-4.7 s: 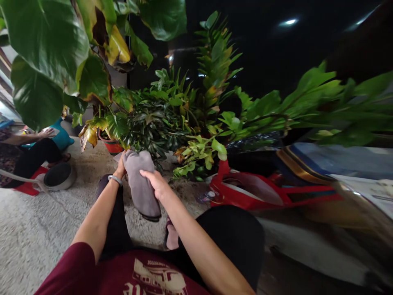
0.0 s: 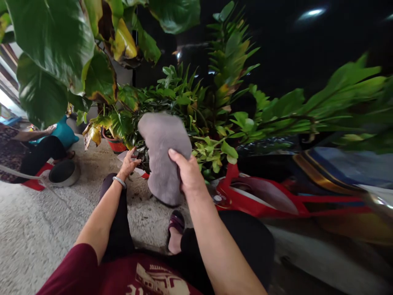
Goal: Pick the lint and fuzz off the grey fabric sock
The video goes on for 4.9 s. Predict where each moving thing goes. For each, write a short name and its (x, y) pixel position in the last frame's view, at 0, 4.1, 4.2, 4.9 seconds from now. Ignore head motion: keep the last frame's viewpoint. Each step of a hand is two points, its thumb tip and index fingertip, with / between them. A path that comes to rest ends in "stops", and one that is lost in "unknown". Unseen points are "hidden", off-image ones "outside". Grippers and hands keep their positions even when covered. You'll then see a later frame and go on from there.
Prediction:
grey folded cloth: (165, 156) (146, 173) (148, 193) (165, 188)
right hand: (168, 150)/(167, 149) (143, 164)/(143, 165) (146, 180)/(147, 181) (163, 177)/(167, 175)

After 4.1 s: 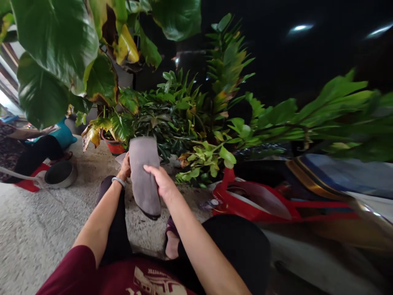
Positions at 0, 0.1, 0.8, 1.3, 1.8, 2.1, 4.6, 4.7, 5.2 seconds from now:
grey folded cloth: (145, 176) (147, 197) (164, 192) (154, 203) (149, 210) (162, 146) (143, 188) (152, 198) (160, 198)
right hand: (143, 167)/(143, 167) (145, 184)/(147, 184) (163, 181)/(166, 178) (158, 182)/(159, 182) (153, 185)/(154, 186) (154, 162)/(157, 158) (142, 179)/(142, 178) (152, 187)/(153, 187) (164, 178)/(165, 180)

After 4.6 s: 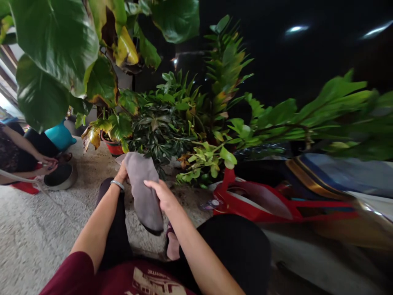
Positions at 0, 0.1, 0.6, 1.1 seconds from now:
grey folded cloth: (144, 189) (153, 200) (161, 199) (160, 185)
right hand: (142, 180)/(142, 179) (153, 189)/(154, 188) (165, 180)/(165, 181) (162, 173)/(164, 173)

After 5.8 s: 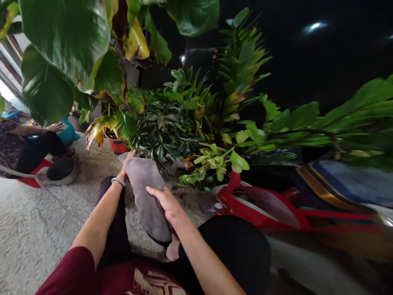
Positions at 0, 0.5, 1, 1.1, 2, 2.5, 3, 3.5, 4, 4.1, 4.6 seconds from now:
grey folded cloth: (148, 197) (145, 192) (146, 178) (151, 196) (190, 161) (200, 156) (189, 170) (179, 186) (169, 210) (187, 176) (158, 215)
right hand: (145, 186)/(145, 186) (143, 182)/(145, 182) (145, 169)/(145, 169) (149, 183)/(149, 183) (187, 164)/(188, 163) (189, 167)/(192, 164) (188, 170)/(190, 166) (183, 178)/(183, 175) (171, 191)/(171, 190) (187, 174)/(186, 170) (155, 202)/(156, 202)

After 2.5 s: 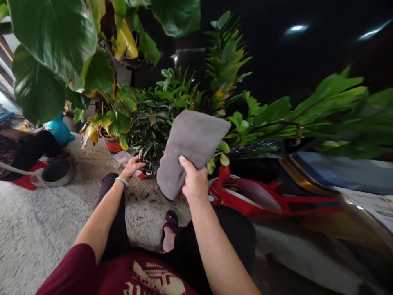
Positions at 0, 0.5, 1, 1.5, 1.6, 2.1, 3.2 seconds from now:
grey folded cloth: (187, 150) (178, 163) (169, 178) (161, 201) (176, 169) (151, 207) (119, 139)
left hand: (145, 165)/(147, 157) (143, 164)/(144, 156) (142, 164)/(143, 158) (141, 164)/(143, 158) (142, 165)/(144, 159) (138, 163)/(138, 156) (121, 135)/(117, 133)
right hand: (178, 160)/(181, 157) (177, 163)/(179, 160) (173, 170)/(173, 168) (162, 184)/(163, 183) (176, 167)/(176, 163) (148, 195)/(149, 195) (154, 149)/(155, 148)

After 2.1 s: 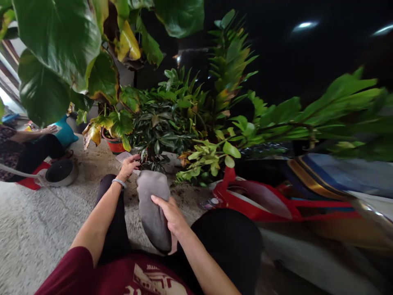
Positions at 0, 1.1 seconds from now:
grey folded cloth: (154, 209) (122, 140)
left hand: (140, 164)/(140, 156) (123, 136)/(120, 133)
right hand: (151, 196)/(152, 197) (157, 150)/(158, 148)

